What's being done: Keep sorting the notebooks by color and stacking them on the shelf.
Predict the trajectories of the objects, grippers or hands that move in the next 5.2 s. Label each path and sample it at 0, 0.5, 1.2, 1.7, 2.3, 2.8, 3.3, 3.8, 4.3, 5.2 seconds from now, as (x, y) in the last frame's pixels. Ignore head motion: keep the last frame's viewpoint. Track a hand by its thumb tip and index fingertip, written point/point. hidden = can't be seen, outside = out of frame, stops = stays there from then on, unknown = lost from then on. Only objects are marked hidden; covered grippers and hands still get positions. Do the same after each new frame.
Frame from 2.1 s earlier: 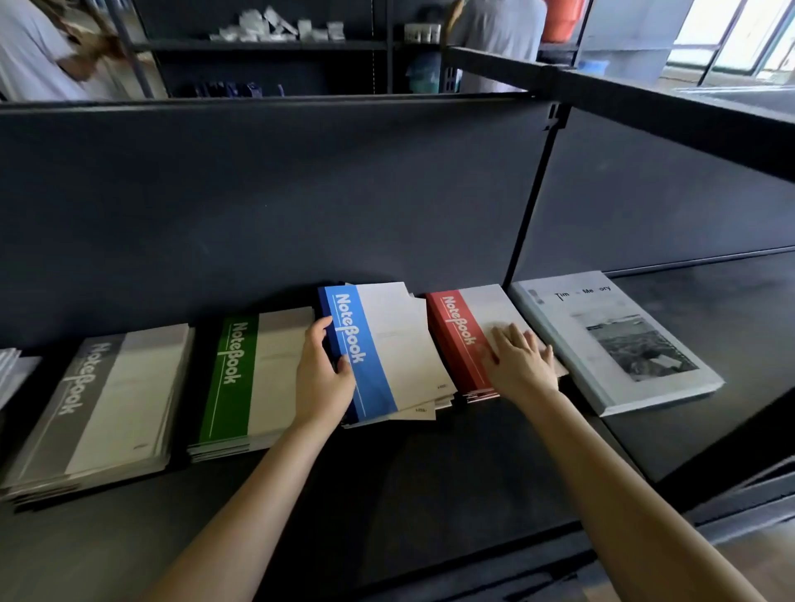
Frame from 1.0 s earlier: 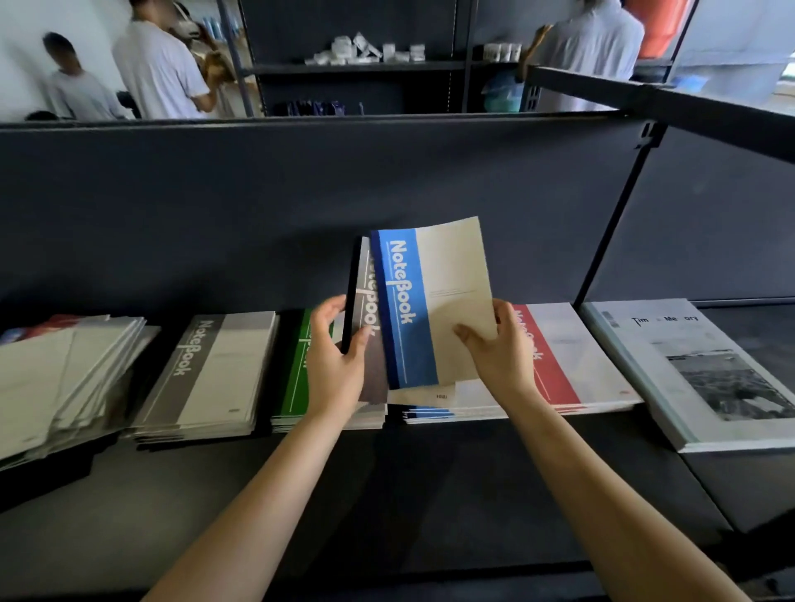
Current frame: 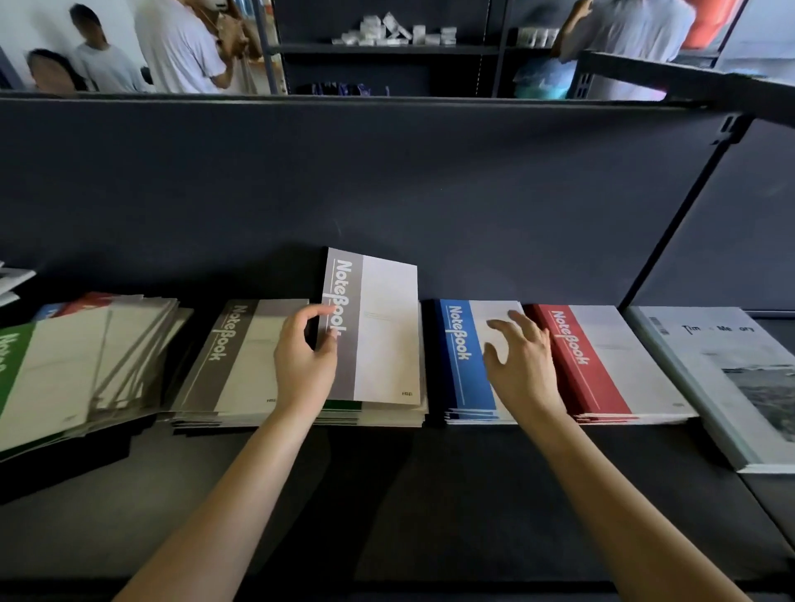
gray notebook: (370, 326) (252, 320) (200, 359) stops
green notebook: (43, 376) (43, 376) (43, 376) (43, 376) (73, 381) (69, 378) (102, 359) (208, 358) (277, 339) (384, 360)
red notebook: (87, 303) (87, 303) (87, 303) (87, 303) (87, 303) (105, 301) (153, 255) (249, 254) (254, 303) (279, 336)
blue notebook: (47, 312) (47, 312) (47, 312) (47, 312) (47, 312) (61, 307) (97, 254) (225, 241) (268, 243) (243, 247)
left hand: (333, 328)/(332, 306) (219, 322)/(213, 297) (100, 342)/(115, 317) (1, 369)/(2, 337) (40, 376)/(43, 341) (42, 374)/(39, 330) (74, 348)/(51, 308) (186, 354)/(162, 303) (228, 334)/(216, 308) (211, 337)/(193, 321)
right hand: (487, 344)/(490, 321) (282, 332)/(325, 294) (268, 371)/(268, 341) (125, 345)/(159, 313) (82, 375)/(153, 336) (109, 377)/(151, 325) (146, 369)/(182, 313) (252, 379)/(285, 327) (316, 355)/(354, 327) (381, 349)/(399, 309)

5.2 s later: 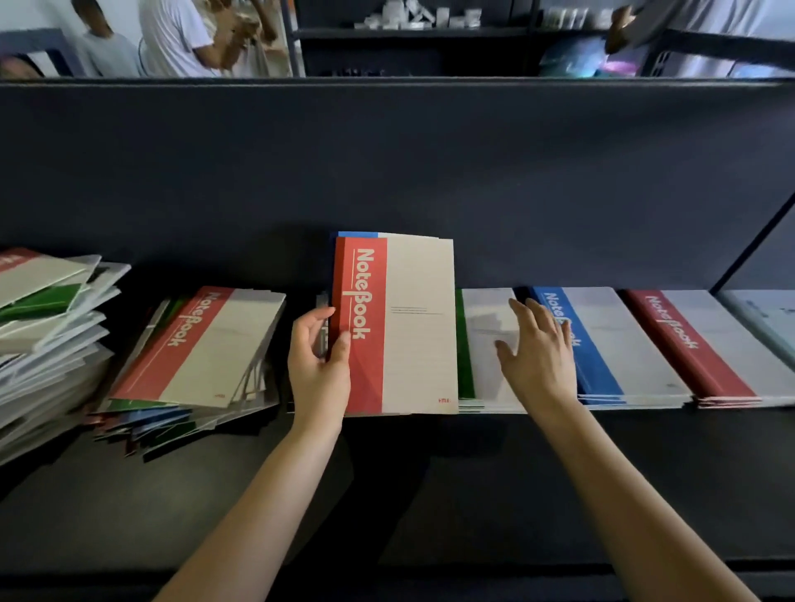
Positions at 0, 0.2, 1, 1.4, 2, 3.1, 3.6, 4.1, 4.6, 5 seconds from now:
red notebook: (395, 325) (460, 314) (732, 337) (709, 340) (717, 341) (717, 343) (696, 347) (690, 346) (677, 349) (678, 346)
blue notebook: (366, 235) (434, 219) (628, 322) (595, 342) (586, 335) (577, 334) stops
left hand: (346, 326)/(335, 310) (415, 309)/(404, 294) (630, 323)/(623, 299) (589, 358)/(601, 321) (666, 369)/(634, 327) (694, 385)/(630, 327) (694, 384)/(629, 330) (696, 385)/(630, 327) (698, 388)/(653, 331) (694, 407)/(671, 355)
right hand: (499, 336)/(514, 295) (529, 316)/(525, 303) (775, 365)/outside (762, 354)/(788, 311) (667, 348)/(671, 327) (672, 365)/(677, 320) (739, 345)/(766, 333) (718, 349)/(748, 339) (714, 349)/(741, 333) (714, 350)/(738, 337)

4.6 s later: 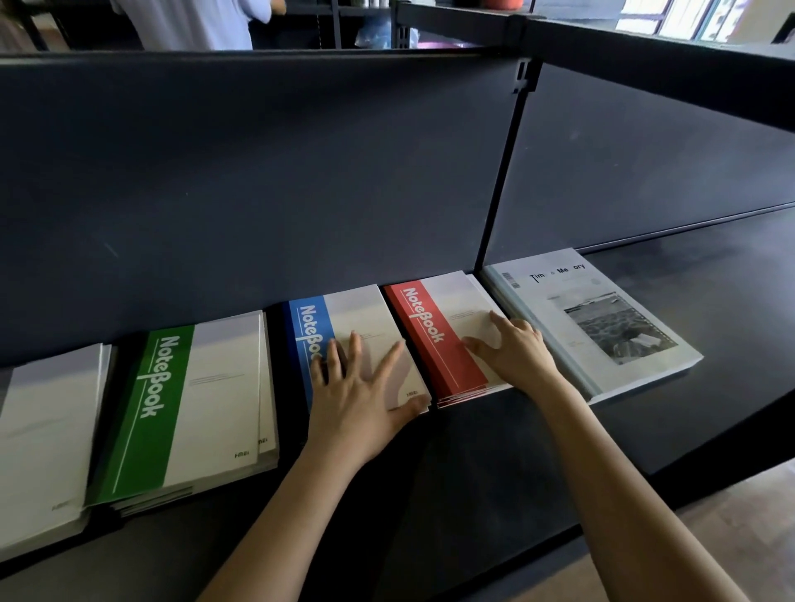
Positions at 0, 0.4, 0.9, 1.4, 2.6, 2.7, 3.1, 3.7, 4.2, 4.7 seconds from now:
red notebook: (450, 335) (450, 331) (443, 315) stops
red notebook: hidden hidden hidden outside outside outside outside outside outside (201, 381)
green notebook: hidden hidden hidden hidden hidden hidden hidden hidden outside (97, 429)
left hand: (429, 392)/(398, 333) (438, 408)/(422, 353) (441, 419)/(420, 366) (270, 378)/(263, 354) outside outside outside outside outside (84, 439)/(57, 383)
right hand: (462, 336)/(492, 310) (463, 337)/(490, 314) (464, 321)/(474, 307) (300, 316)/(302, 301) outside outside outside outside outside/(36, 374) (237, 418)/(261, 408)

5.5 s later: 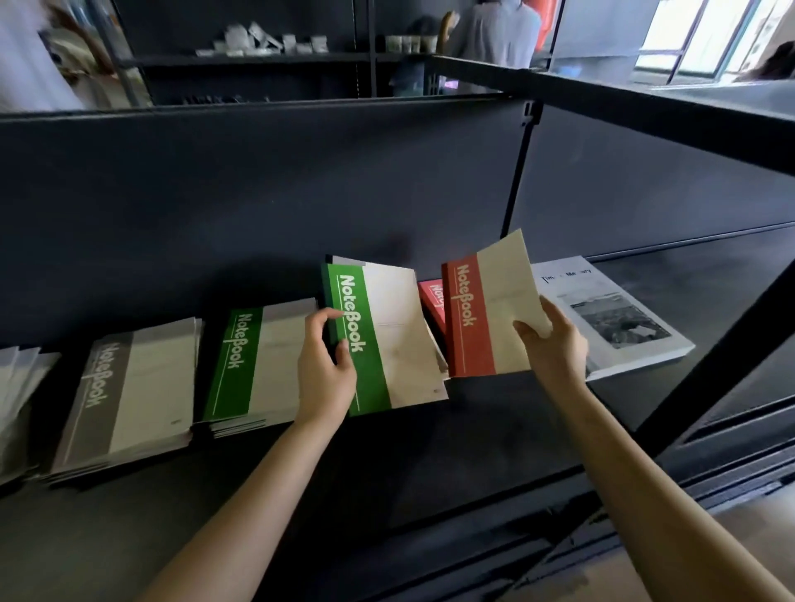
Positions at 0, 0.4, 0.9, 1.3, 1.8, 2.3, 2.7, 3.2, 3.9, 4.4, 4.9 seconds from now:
red notebook: (493, 310) (471, 319) stops
green notebook: (385, 338) (380, 336) (371, 335) (290, 322) (168, 345) (253, 346) (239, 362) stops
gray notebook: (348, 259) (339, 262) (330, 262) (243, 240) (107, 265) (115, 368) (113, 370) (110, 375) (128, 390) stops
blue notebook: (10, 391) (10, 391) (10, 391) (10, 391) (10, 391) (10, 391) (10, 391) (10, 391) (10, 391) outside (2, 418)
left hand: (343, 341)/(340, 313) (336, 342)/(330, 315) (327, 343)/(313, 312) (241, 332)/(217, 296) (128, 360)/(90, 324) (68, 390)/(24, 361) (62, 391)/(19, 360) (34, 424)/(1, 383) outside outside outside
right hand: (517, 319)/(532, 294) (501, 320)/(512, 293) (458, 309)/(467, 296) (309, 315)/(324, 310) (206, 341)/(231, 311) (276, 337)/(303, 308) (261, 337)/(280, 302) (115, 393)/(167, 331) (84, 387)/(91, 338) outside outside

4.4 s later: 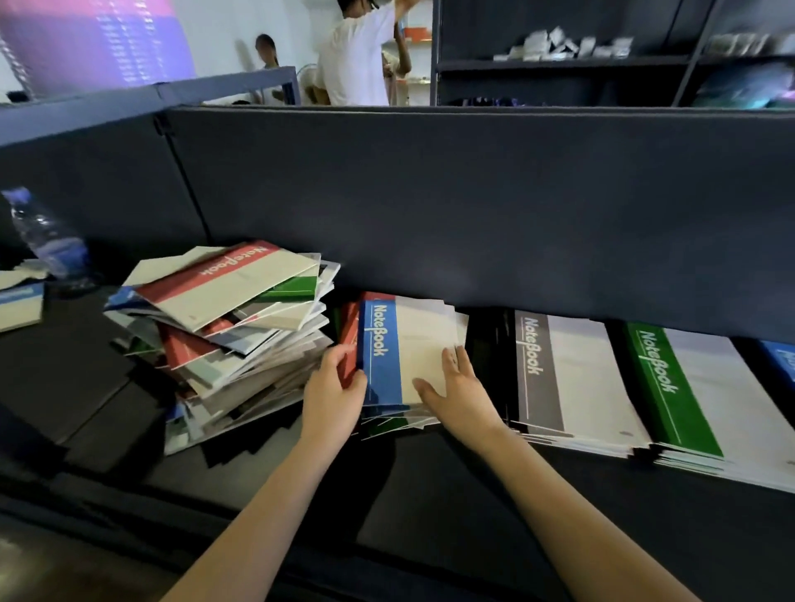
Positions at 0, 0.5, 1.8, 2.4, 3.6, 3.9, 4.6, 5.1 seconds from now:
blue notebook: (405, 351) (412, 352) (414, 355) (413, 359) outside outside outside outside
red notebook: hidden hidden hidden (353, 342) outside outside (762, 393) outside
green notebook: hidden hidden hidden hidden hidden hidden (765, 292) outside
red notebook: hidden hidden hidden hidden outside outside (775, 283) outside
left hand: (358, 371)/(352, 345) (371, 381)/(347, 348) (397, 388)/(366, 369) (382, 367)/(369, 366) outside/(794, 385) outside (729, 385)/(729, 365) (769, 404)/(763, 384)
right hand: (414, 377)/(446, 343) (420, 378)/(444, 345) (423, 380)/(439, 356) (440, 388)/(436, 372) outside outside outside outside

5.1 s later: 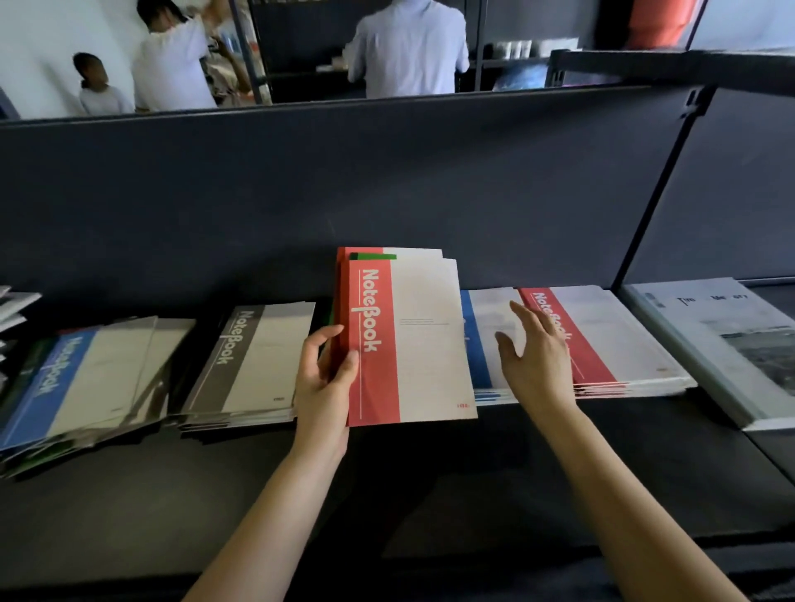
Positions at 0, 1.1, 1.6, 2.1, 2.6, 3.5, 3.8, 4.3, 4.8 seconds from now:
red notebook: (409, 341) (636, 317) (602, 339) stops
green notebook: (375, 257) (504, 334) (459, 345) (408, 350) (359, 348) (374, 335) stops
red notebook: (373, 251) (449, 247) (392, 259) (330, 314) (289, 314) (274, 335) (323, 326) (462, 304) (606, 311)
left hand: (351, 345)/(341, 330) (446, 363)/(436, 323) (402, 379)/(384, 339) (352, 378)/(306, 337) (291, 374)/(273, 344) (217, 366)/(198, 341) (267, 354)/(254, 326) (404, 338)/(395, 304) (521, 344)/(532, 321)
right hand: (502, 328)/(516, 296) (662, 330)/(677, 320) (592, 318)/(605, 295) (420, 368)/(453, 298) (377, 364)/(398, 333) (387, 347)/(411, 296) (366, 333)/(378, 310) (491, 357)/(517, 309) (650, 345)/(648, 298)

